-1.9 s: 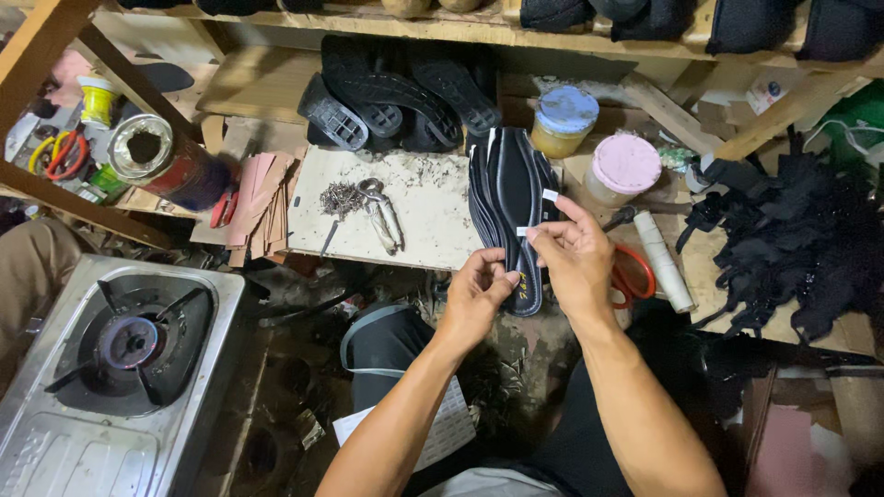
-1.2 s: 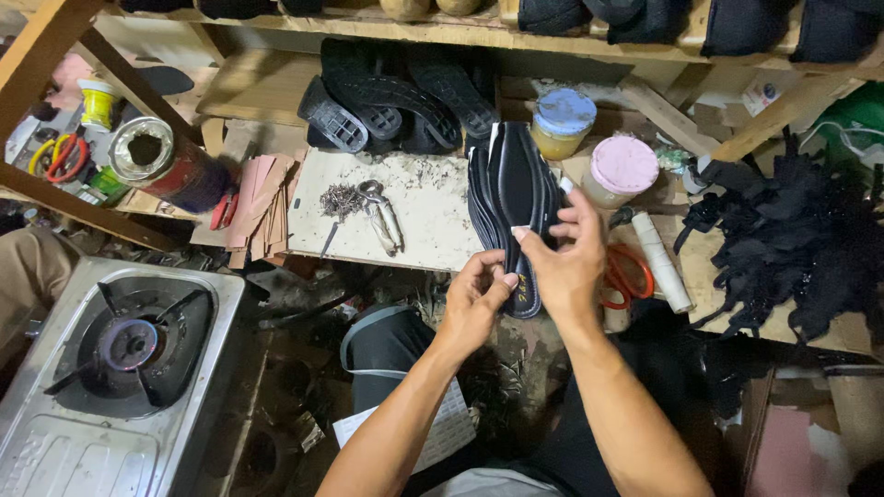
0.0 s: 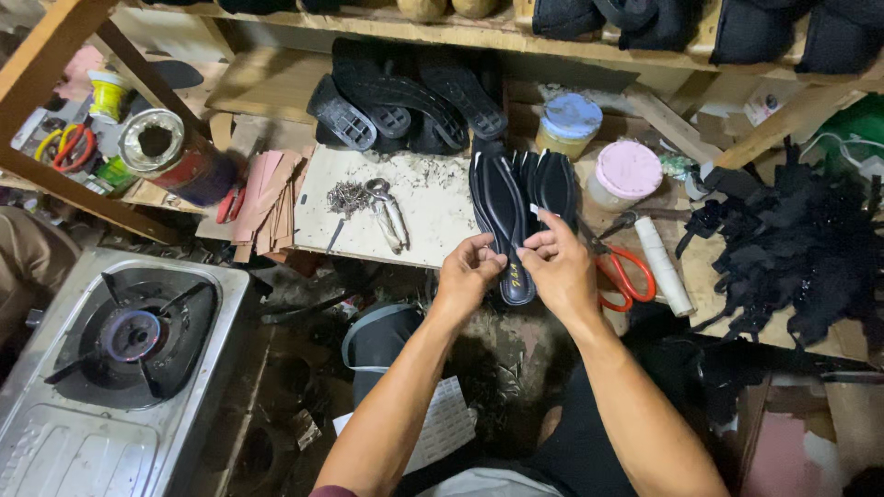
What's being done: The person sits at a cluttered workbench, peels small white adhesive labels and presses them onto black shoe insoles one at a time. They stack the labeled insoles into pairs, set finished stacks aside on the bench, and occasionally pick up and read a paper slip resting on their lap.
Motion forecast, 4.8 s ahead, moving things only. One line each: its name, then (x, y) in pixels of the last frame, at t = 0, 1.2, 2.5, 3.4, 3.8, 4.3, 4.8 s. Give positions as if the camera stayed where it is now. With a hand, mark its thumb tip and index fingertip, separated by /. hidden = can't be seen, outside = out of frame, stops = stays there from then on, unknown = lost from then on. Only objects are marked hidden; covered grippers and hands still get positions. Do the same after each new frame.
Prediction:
white label sheet: (434, 424) (434, 424) (403, 420) (462, 406) (472, 404) (482, 404) (479, 397)
black insole: (503, 221) (524, 227) (554, 213) stops
left hand: (503, 257)/(495, 234) (516, 285)/(511, 262) (407, 399)/(412, 392) (469, 362)/(457, 396) (473, 356)/(464, 383) (470, 365)/(470, 393) (479, 364)/(475, 391)
right hand: (520, 250)/(537, 212) (527, 248)/(550, 234) (493, 357)/(499, 357) (484, 386)/(487, 370) (487, 388)/(491, 369) (506, 384)/(512, 365) (495, 390)/(493, 360)

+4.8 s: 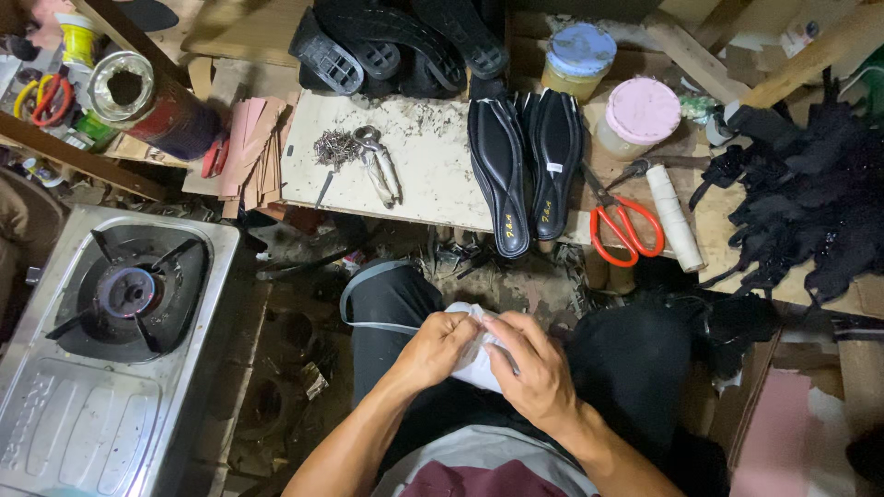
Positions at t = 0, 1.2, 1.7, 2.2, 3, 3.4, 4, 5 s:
white label sheet: (475, 353) (404, 381) (431, 375) stops
black insole: (499, 175) (499, 175) (499, 175) (497, 180) (541, 158) (535, 134) (535, 134) hidden
black insole: hidden hidden hidden hidden (503, 172) (501, 177) (501, 174) (532, 153)
left hand: (476, 322)/(473, 348) (374, 361)/(358, 358) (439, 316)/(429, 308) (510, 209)/(499, 201) (511, 208)/(488, 200) (505, 204)/(491, 209) (507, 215)/(496, 217) (511, 233)/(493, 209)
right hand: (491, 347)/(489, 317) (531, 175)/(562, 121) (524, 171)/(532, 116) (517, 175)/(539, 122) (563, 146)/(609, 88) (521, 182)/(549, 140) (508, 190)/(527, 145) (525, 180)/(561, 117)

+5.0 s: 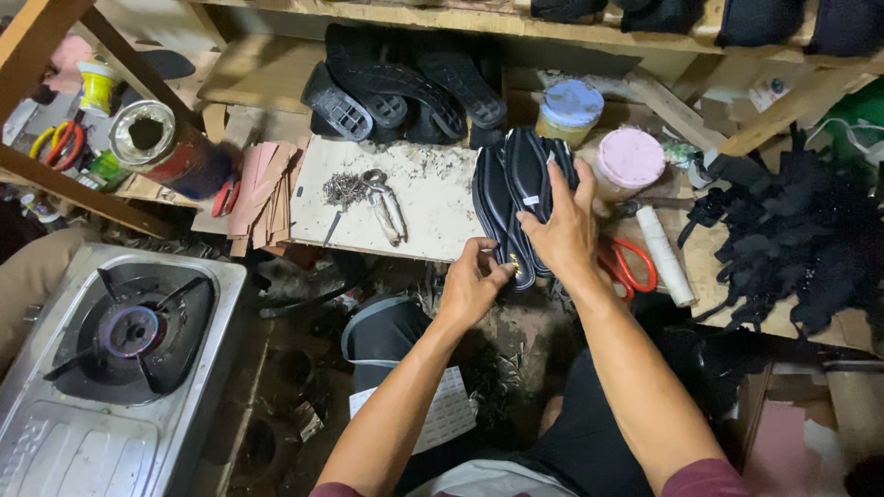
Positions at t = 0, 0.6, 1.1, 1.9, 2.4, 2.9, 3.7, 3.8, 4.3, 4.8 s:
black insole: (529, 193) (549, 183) (560, 185) (560, 185) (560, 185) hidden hidden hidden hidden hidden
black insole: (495, 207) (502, 215) (510, 218) (503, 241) (510, 241) (567, 198) (554, 186) stops
black insole: hidden hidden hidden hidden hidden (496, 226) (495, 236) (499, 239) (503, 242) (506, 249)
left hand: (510, 268)/(493, 245) (509, 260)/(492, 243) (504, 244)/(497, 250) (493, 289)/(489, 282) (501, 289)/(495, 286) (495, 276)/(485, 263) (499, 279)/(487, 254) (505, 284)/(496, 256) (513, 294)/(506, 262) (512, 304)/(505, 273)
right hand: (522, 218)/(555, 161) (536, 218)/(563, 163) (547, 221)/(578, 175) (516, 251)/(529, 213) (517, 251)/(538, 208) (561, 220)/(615, 171) (526, 256)/(524, 254) (521, 259)/(519, 255) (520, 256)/(520, 251) (515, 265)/(531, 241)

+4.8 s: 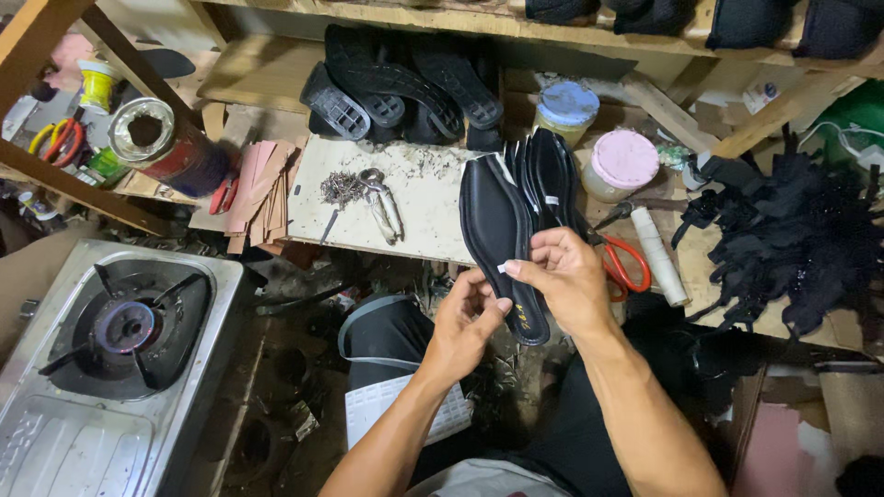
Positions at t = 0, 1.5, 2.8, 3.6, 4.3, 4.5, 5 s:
white label sheet: (412, 414) (436, 360) (463, 336) (470, 325) (386, 209) (376, 187) (377, 204)
black insole: (501, 248) (519, 200) stops
left hand: (507, 303)/(501, 273) (431, 323)/(435, 312) (443, 353)/(418, 284) (443, 353)/(448, 280) (371, 202)/(382, 169) (406, 211)/(406, 179) (494, 205)/(475, 211)
right hand: (511, 264)/(527, 241) (454, 378)/(456, 353) (464, 385)/(462, 369) (469, 384)/(466, 376) (495, 363)/(499, 328) (498, 361)/(502, 326) (494, 374)/(499, 339)

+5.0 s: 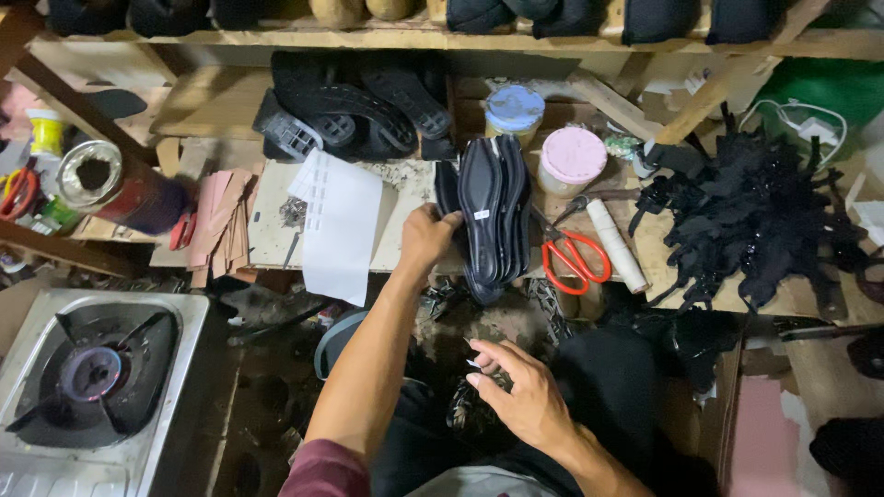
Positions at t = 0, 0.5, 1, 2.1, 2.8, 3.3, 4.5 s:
black insole: hidden (425, 274) (475, 307) (478, 316) (533, 300) hidden hidden
black insole: hidden hidden hidden hidden (453, 329) (477, 327) (489, 329)
left hand: (459, 212)/(443, 219) (408, 260)/(407, 249) (464, 299)/(463, 290) (467, 308)/(470, 290) (468, 334)/(470, 330) (471, 327)/(467, 305) (484, 337)/(483, 313)
right hand: (473, 378)/(475, 343) (494, 329)/(505, 294) (485, 321)/(498, 283) (505, 319)/(531, 275) (553, 316)/(580, 278) (509, 344)/(513, 325) (502, 349)/(514, 317)

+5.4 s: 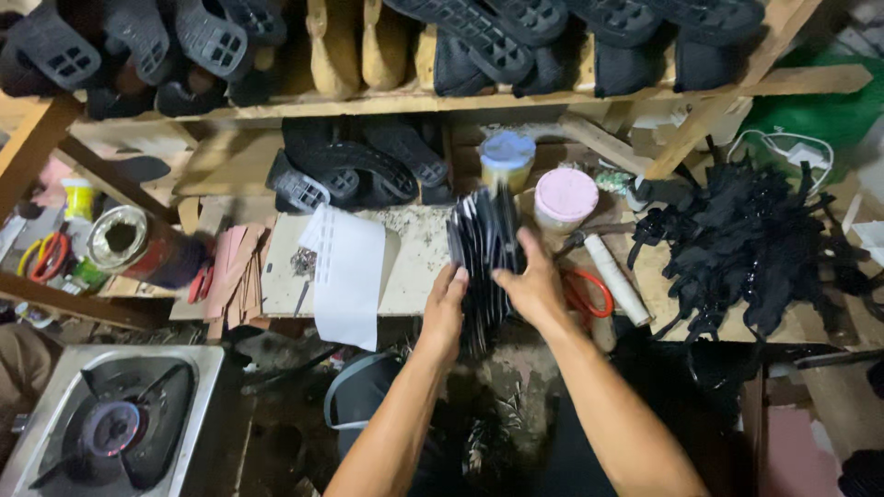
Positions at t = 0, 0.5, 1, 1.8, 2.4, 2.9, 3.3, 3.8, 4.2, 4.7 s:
stack of black insoles: (483, 260) (469, 256) (461, 245) (488, 257) (487, 254) (489, 254) (476, 253) (482, 257) (488, 253) (459, 244)
left hand: (465, 266)/(456, 255) (467, 279)/(437, 258) (485, 300)/(429, 249) (464, 291)/(444, 258) (509, 308)/(444, 253) (508, 310)/(443, 251) (500, 305)/(444, 248) (496, 305)/(442, 249) (511, 312)/(450, 247) (477, 300)/(430, 245)
right hand: (489, 266)/(521, 218) (479, 270)/(501, 224) (525, 257)/(545, 216) (536, 263)/(538, 239) (501, 285)/(523, 250) (505, 282)/(524, 240) (532, 273)/(572, 217) (524, 268)/(553, 236) (506, 279)/(556, 217) (527, 278)/(550, 236)

